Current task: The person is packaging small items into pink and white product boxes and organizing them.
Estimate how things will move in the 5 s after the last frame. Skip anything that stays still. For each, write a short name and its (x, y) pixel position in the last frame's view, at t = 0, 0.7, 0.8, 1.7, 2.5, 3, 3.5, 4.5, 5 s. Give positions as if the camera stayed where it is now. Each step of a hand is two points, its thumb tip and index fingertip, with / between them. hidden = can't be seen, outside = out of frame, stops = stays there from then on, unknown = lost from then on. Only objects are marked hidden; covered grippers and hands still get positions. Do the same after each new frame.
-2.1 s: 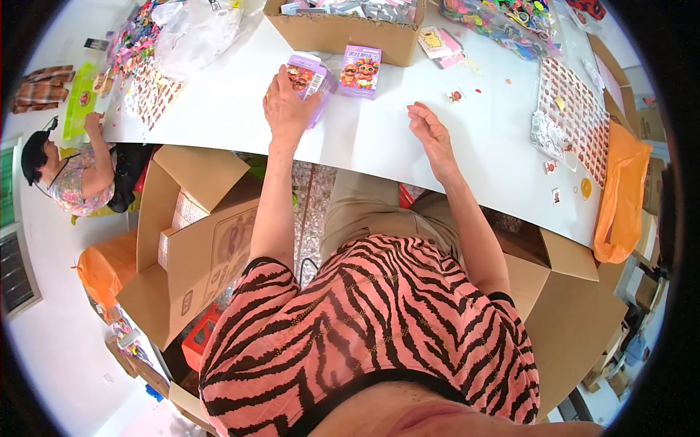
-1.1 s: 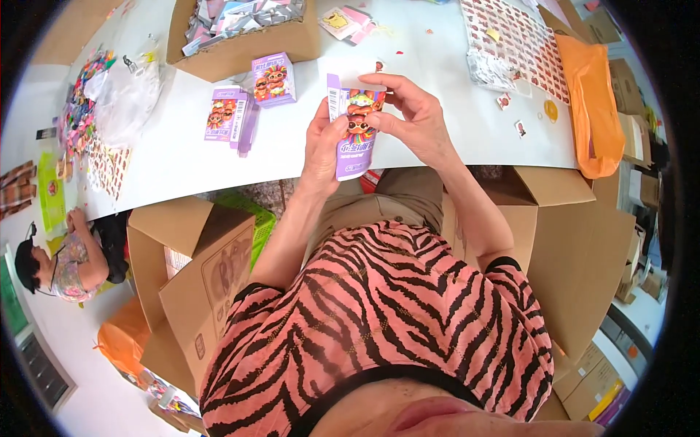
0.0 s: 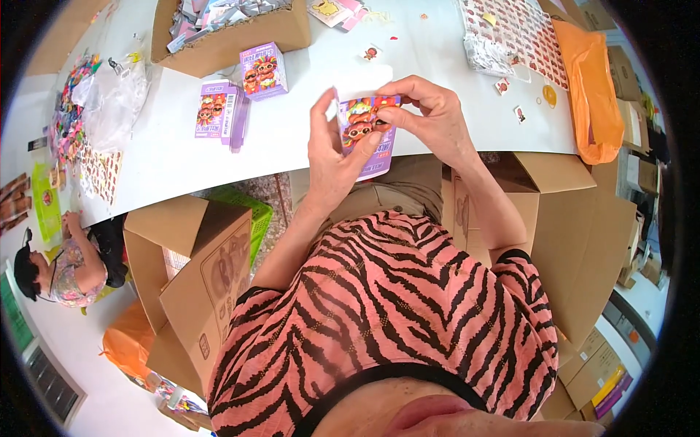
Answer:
purple cartoon product box: (366, 129) (380, 154) (380, 155) (379, 156) (379, 164) (384, 190) (377, 171) (388, 174) (385, 177)
left hand: (377, 133)/(342, 91) (381, 147)/(355, 115) (380, 148)/(355, 114) (393, 172)/(396, 147) (383, 165)/(366, 127) (370, 176)/(363, 154) (380, 172)/(364, 143) (398, 188)/(396, 166) (397, 188)/(396, 168)
right hand: (380, 117)/(376, 100) (393, 145)/(391, 135) (392, 146)/(392, 134) (394, 159)/(371, 117) (399, 149)/(391, 128) (401, 169)/(394, 161) (399, 161)/(396, 149) (413, 137)/(391, 143) (398, 148)/(385, 139)

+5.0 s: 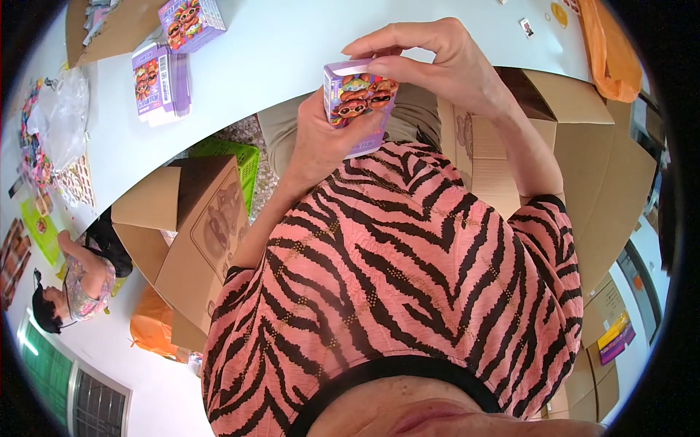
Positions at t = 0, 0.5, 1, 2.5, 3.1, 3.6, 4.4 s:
purple cartoon product box: (360, 104) (362, 111) (355, 110) (329, 0) outside outside outside
left hand: (379, 116)/(376, 90) (381, 117)/(382, 95) (372, 114)/(373, 94) (313, 19)/(298, 2) (328, 17)/outside (335, 12)/outside (320, 11)/outside
right hand: (370, 66)/(351, 56) (370, 68)/(362, 67) (377, 85)/(346, 71) (343, 14)/outside outside outside outside

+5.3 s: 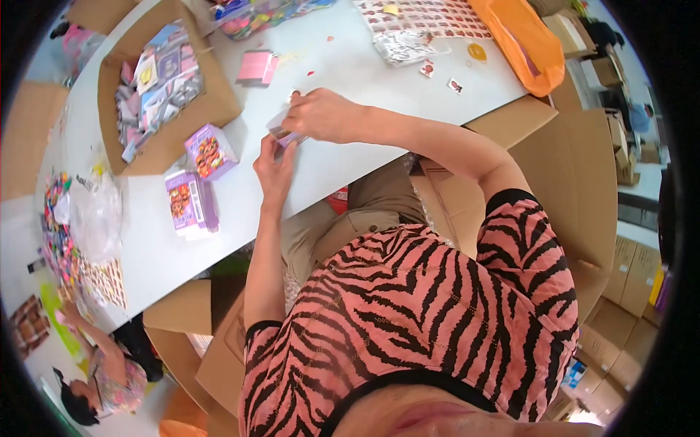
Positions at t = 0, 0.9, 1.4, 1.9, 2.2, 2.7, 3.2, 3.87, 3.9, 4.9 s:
purple cartoon product box: (285, 130) (282, 135) (285, 136) (304, 126) (305, 124) (306, 123) (304, 122) (305, 128) (305, 129) (296, 136)
small clear packet: hidden hidden hidden hidden hidden hidden (432, 45) (308, 101) (306, 104) hidden
left hand: (291, 144)/(280, 134) (283, 149)/(270, 140) (287, 149)/(275, 144) (303, 137)/(291, 129) (307, 143)/(293, 133) (308, 143)/(293, 131) (306, 146)/(290, 136) (303, 146)/(290, 135) (303, 146)/(290, 136) (293, 151)/(281, 142)
right hand: (303, 124)/(295, 123) (409, 40)/(410, 33) (414, 41)/(413, 34) (424, 43)/(423, 32) (416, 37)/(419, 38) (423, 45)/(421, 44) (426, 32)/(417, 29) (318, 92)/(305, 93) (317, 96)/(303, 97) (406, 54)/(414, 44)

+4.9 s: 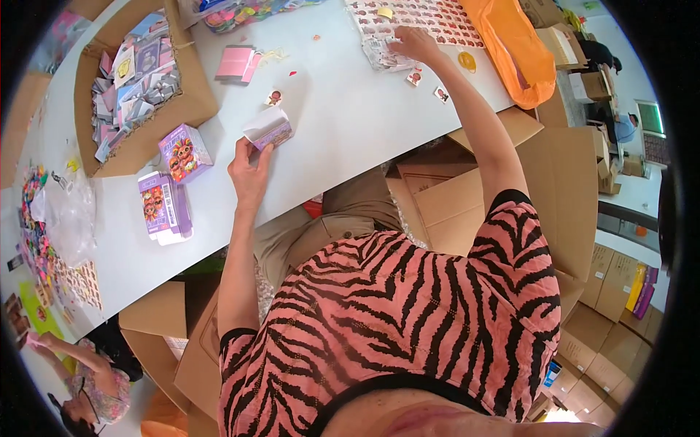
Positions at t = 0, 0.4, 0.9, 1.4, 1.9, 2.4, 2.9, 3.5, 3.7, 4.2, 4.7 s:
purple cartoon product box: (269, 130) (265, 127) (279, 128) (276, 121) (285, 117) (275, 127) (278, 129) (279, 126) (278, 127) (277, 130) (282, 126)
small clear packet: hidden hidden hidden hidden (420, 43) (274, 106) (269, 120) (274, 98) (281, 90) (267, 122) hidden
left hand: (266, 146)/(253, 137) (265, 145)/(252, 138) (275, 146)/(261, 135) (286, 138)/(271, 128) (285, 140)/(270, 130) (272, 143)/(259, 133) (277, 143)/(261, 131) stops
right hand: (387, 48)/(395, 38) (393, 40)/(394, 36) (396, 49)/(398, 44) (419, 34)/(419, 32) (411, 31)/(403, 21) (284, 96)/(271, 93) (275, 115)/(273, 112) (280, 95)/(278, 93) (286, 87)/(286, 87) (278, 118)/(274, 114) (270, 62)/(263, 55)

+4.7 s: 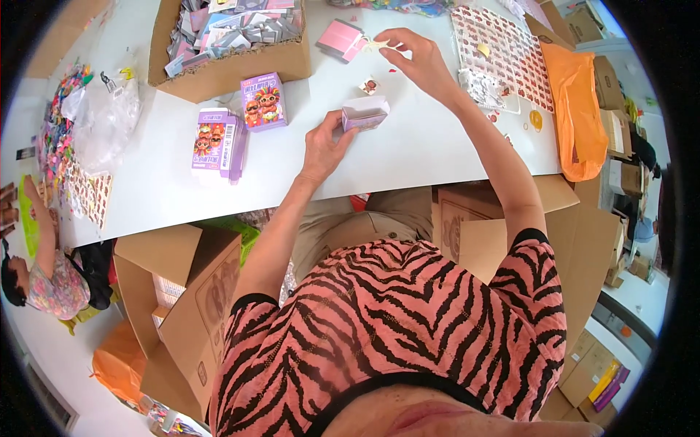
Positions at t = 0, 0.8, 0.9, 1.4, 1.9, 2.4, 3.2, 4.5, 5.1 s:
purple cartoon product box: (365, 114) (371, 116) (371, 115) (362, 114) (350, 104) (355, 124) (352, 152) (374, 130) (377, 123)
pink folded card with gray edges: (341, 39) (339, 45) (341, 45) (382, 36) (369, 14) (398, 69) (384, 72) hidden hidden
left hand: (353, 131)/(344, 115) (359, 136)/(350, 119) (360, 135)/(350, 119) (353, 129)/(342, 114) (342, 122)/(332, 110) (341, 142)/(329, 123) (348, 166)/(339, 153) (359, 146)/(351, 132) (364, 139)/(356, 125)
right hand: (381, 53)/(376, 44) (346, 47)/(338, 22) (341, 34)/(340, 18) (392, 33)/(397, 32) (383, 18)/(382, 28) (424, 71)/(424, 63) (399, 65)/(396, 67) (419, 96)/(412, 89) (405, 118)/(401, 111)

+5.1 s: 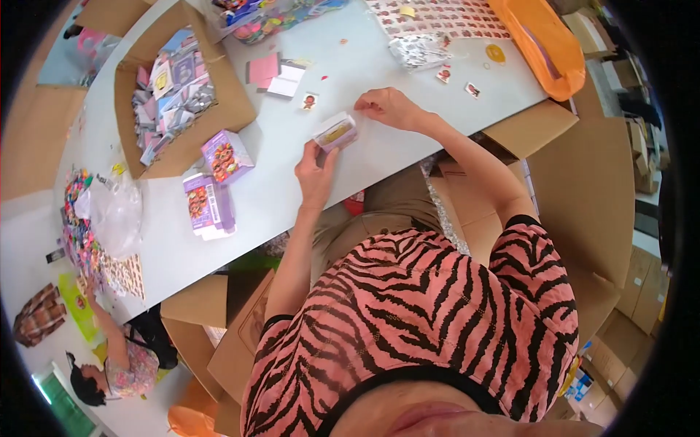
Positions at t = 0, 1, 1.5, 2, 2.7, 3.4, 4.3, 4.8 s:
purple cartoon product box: (335, 132) (336, 129) (318, 119) stops
left hand: (332, 151)/(320, 141) (325, 159)/(305, 143) (357, 217)/(365, 205) (362, 232)/(361, 217) (376, 227)/(372, 218) (386, 221)/(382, 215) stops
right hand: (364, 114)/(358, 110) (368, 141)/(357, 122) (381, 257)/(352, 248) (392, 263)/(358, 254) (406, 262)/(377, 253) (410, 242)/(386, 243) (407, 243)/(384, 242) (406, 245)/(383, 242)

